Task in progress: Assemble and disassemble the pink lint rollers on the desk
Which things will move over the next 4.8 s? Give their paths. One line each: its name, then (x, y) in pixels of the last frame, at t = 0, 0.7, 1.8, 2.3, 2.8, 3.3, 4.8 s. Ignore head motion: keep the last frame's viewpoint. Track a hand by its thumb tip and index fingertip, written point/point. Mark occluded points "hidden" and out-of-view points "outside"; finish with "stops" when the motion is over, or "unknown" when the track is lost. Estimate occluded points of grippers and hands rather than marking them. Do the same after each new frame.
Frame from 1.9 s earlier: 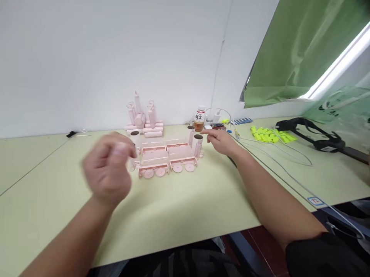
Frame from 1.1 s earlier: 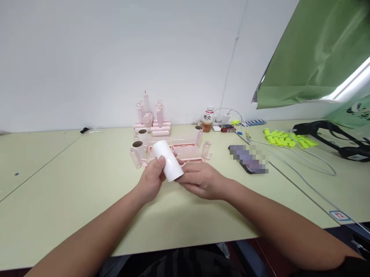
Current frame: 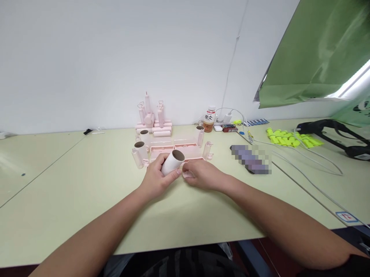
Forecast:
white lint paper roll: (172, 162) (178, 170) (171, 163) (175, 183) (171, 166) (170, 162) (177, 180)
pink round end cap: (187, 175) (187, 163) (171, 153) (181, 194) (154, 163) (153, 160) (170, 198)
pink round end cap: (197, 169) (197, 169) (197, 169) (196, 169) (195, 170) (188, 163) (184, 165)
left hand: (181, 170)/(175, 159) (186, 179)/(183, 167) (178, 167)/(167, 147) (169, 159)/(158, 166) (159, 150)/(156, 162) (157, 149)/(158, 157) (183, 188)/(183, 157)
right hand: (187, 176)/(187, 176) (189, 165)/(188, 161) (193, 162)/(193, 163) (199, 173)/(200, 173) (198, 174)/(199, 175) (189, 169)/(193, 168) (190, 164)/(186, 162)

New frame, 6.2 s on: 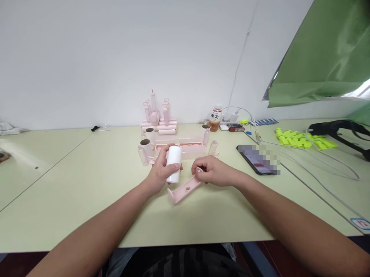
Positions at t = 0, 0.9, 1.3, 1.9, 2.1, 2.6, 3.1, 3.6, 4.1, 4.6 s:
white lint paper roll: (174, 164) (180, 171) (181, 172) (184, 175) (185, 176) (182, 178) (181, 179) (181, 183) (181, 181) (180, 174)
pink round end cap: (172, 182) (175, 188) (175, 190) hidden hidden hidden hidden hidden hidden hidden
pink round end cap: (176, 148) (185, 155) (188, 156) (194, 168) (192, 170) (189, 176) (188, 177) (188, 182) (188, 179) (187, 171)
pink lint roller frame: (186, 189) (190, 186) (189, 186) (194, 182) (196, 183) (194, 181) (194, 180) (194, 181) (194, 179) (191, 173)
left hand: (181, 164)/(175, 147) (188, 170)/(184, 152) (187, 176)/(185, 150) (187, 185)/(199, 161) (190, 184)/(198, 162) (192, 188)/(185, 181) (192, 192)/(186, 183) (192, 196)/(188, 181) (193, 192)/(182, 179) (192, 183)/(180, 176)
right hand: (200, 175)/(197, 177) (190, 161)/(197, 167) (190, 161)/(196, 166) (192, 170)/(191, 178) (192, 175)/(193, 181) (189, 182)/(193, 186) (189, 186)/(197, 183) (188, 190)/(198, 182) (188, 188)/(197, 180) (187, 179)/(192, 175)

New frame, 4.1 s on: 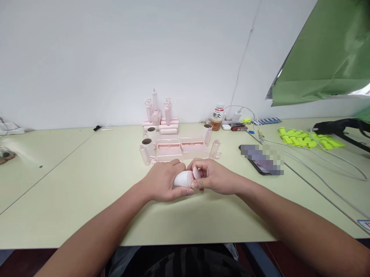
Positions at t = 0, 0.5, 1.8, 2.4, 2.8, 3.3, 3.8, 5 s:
white lint paper roll: (183, 180) (182, 173) (181, 171) (182, 170) (183, 167) (175, 157) (170, 159) (173, 163)
pink round end cap: (190, 178) (188, 170) (188, 167) (188, 166) (188, 161) (178, 149) hidden hidden
pink lint roller frame: (196, 178) (192, 172) (192, 170) (191, 169) (192, 166) (183, 156) (179, 162) (181, 166)
translucent pink roller handle: (215, 148) (215, 148) (215, 148) (215, 148) (215, 148) (214, 150) (215, 148) (191, 167)
left hand: (194, 192)/(184, 178) (194, 182)/(182, 175) (194, 178)/(183, 174) (194, 177)/(183, 174) (193, 177)/(185, 166) (185, 164)/(177, 150) (181, 159)/(175, 150) (183, 163)/(179, 153)
right hand: (190, 187)/(199, 180) (189, 178)/(194, 174) (189, 175)/(194, 176) (189, 173)/(188, 172) (192, 165)/(186, 161) (216, 144)/(217, 141) (215, 143)/(216, 145) (192, 173)/(184, 166)

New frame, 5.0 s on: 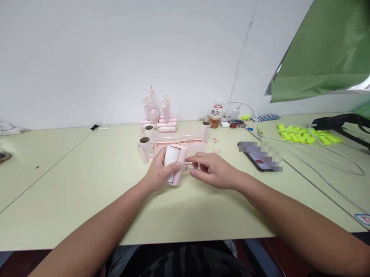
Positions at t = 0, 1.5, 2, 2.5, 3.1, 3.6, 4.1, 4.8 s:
white lint paper roll: (171, 162) (160, 155) (159, 154) (162, 157) (162, 159) (162, 152) (145, 150) (200, 159)
pink lint roller frame: (180, 165) (170, 154) (169, 154) (172, 157) (172, 158) (176, 154) (158, 156) (192, 166)
translucent pink roller handle: (190, 166) (190, 152) (188, 150) (191, 156) (190, 157) (194, 153) (169, 157) (182, 171)
pink handle cap with hanging loop: (217, 152) (217, 153) (211, 142) (210, 156) (208, 156) (213, 155) hidden hidden
translucent roller cover: (197, 149) (197, 149) (197, 149) (197, 149) (197, 149) (197, 149) (197, 149) (202, 142)
left hand: (181, 162)/(178, 152) (172, 149)/(165, 145) (169, 148)/(165, 143) (173, 151)/(168, 145) (173, 152)/(167, 145) (175, 161)/(185, 157) (178, 163)/(178, 161) (188, 175)/(185, 171)
right hand: (191, 172)/(183, 165) (217, 148)/(219, 148) (210, 140)/(215, 145) (207, 155)/(201, 149) (207, 142)/(203, 157) (210, 140)/(201, 152) (196, 151)/(197, 152) (206, 147)/(207, 142)

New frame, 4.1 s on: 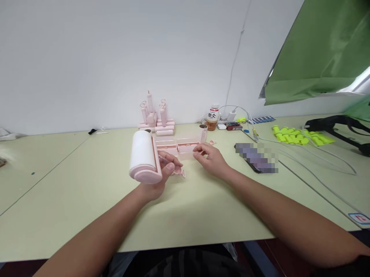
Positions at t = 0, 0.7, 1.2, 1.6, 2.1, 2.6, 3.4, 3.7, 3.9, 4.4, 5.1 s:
white lint paper roll: (142, 154) (197, 162) (193, 155) (189, 152) (190, 152) (187, 152) (151, 141) (157, 135) (159, 130) (161, 130) (158, 133)
pink lint roller frame: (156, 159) (189, 169) (185, 161) (182, 157) (182, 158) (181, 159) (154, 148) (161, 145) (165, 139) (165, 139) (163, 143)
translucent pink roller handle: (166, 161) (180, 174) (177, 167) (175, 164) (175, 165) (175, 165) (175, 166) (177, 164) (179, 159) (176, 157) (171, 162)
translucent roller cover: (190, 152) (199, 145) (199, 141) (197, 142) (193, 148) (189, 151) (150, 136) (156, 133) (158, 128) (160, 128) (158, 131)
left hand: (175, 166)/(176, 164) (186, 177)/(183, 174) (183, 169)/(179, 168) (181, 166)/(178, 166) (181, 167)/(178, 166) (181, 167)/(178, 169) (166, 152)/(176, 152) (167, 151)/(177, 152) (176, 157)/(181, 159) (150, 146)/(158, 146) (146, 142)/(156, 144)
right hand: (194, 154)/(194, 155) (203, 150)/(204, 144) (207, 148)/(205, 137) (207, 150)/(204, 138) (202, 154)/(199, 142) (193, 162)/(187, 145) (181, 185)/(177, 189) (180, 184)/(188, 190) (181, 178)/(187, 185) (179, 176)/(185, 181) (178, 184)/(183, 184)

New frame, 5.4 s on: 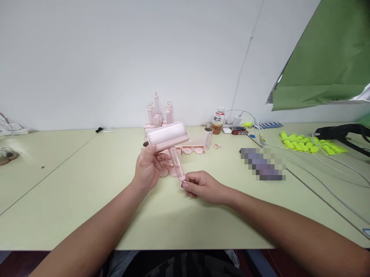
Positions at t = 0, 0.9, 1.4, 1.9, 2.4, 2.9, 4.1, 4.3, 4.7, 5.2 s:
white lint paper roll: (166, 134) (163, 134) (191, 118) (186, 118) (191, 126) hidden (188, 125) stops
pink lint roller frame: (170, 143) (168, 143) (192, 122) (187, 121) (192, 124) hidden (188, 122) stops
translucent pink roller handle: (177, 163) (176, 162) (197, 130) (192, 111) (196, 116) hidden (190, 113) stops
pink handle cap with hanging loop: (183, 179) (184, 177) (199, 137) (195, 106) (197, 109) hidden (191, 104) stops
translucent roller cover: (166, 132) (162, 132) (190, 116) (186, 117) (192, 127) hidden (189, 126) stops
white lint paper roll: (208, 137) (208, 137) (208, 137) (208, 137) (208, 137) (208, 137) (208, 137) (208, 137) (208, 137) (222, 115)
left hand: (156, 143)/(164, 144) (162, 144)/(166, 146) (186, 167)/(188, 157) (195, 180)/(201, 174) (199, 186)/(205, 180) (198, 188)/(205, 183) (191, 180)/(195, 183) (178, 162)/(182, 165) (192, 182)/(196, 185) (190, 178)/(193, 183)
right hand: (181, 185)/(188, 192) (182, 184)/(189, 190) (198, 135)/(203, 142) (196, 105)/(197, 105) (198, 106)/(197, 107) unknown

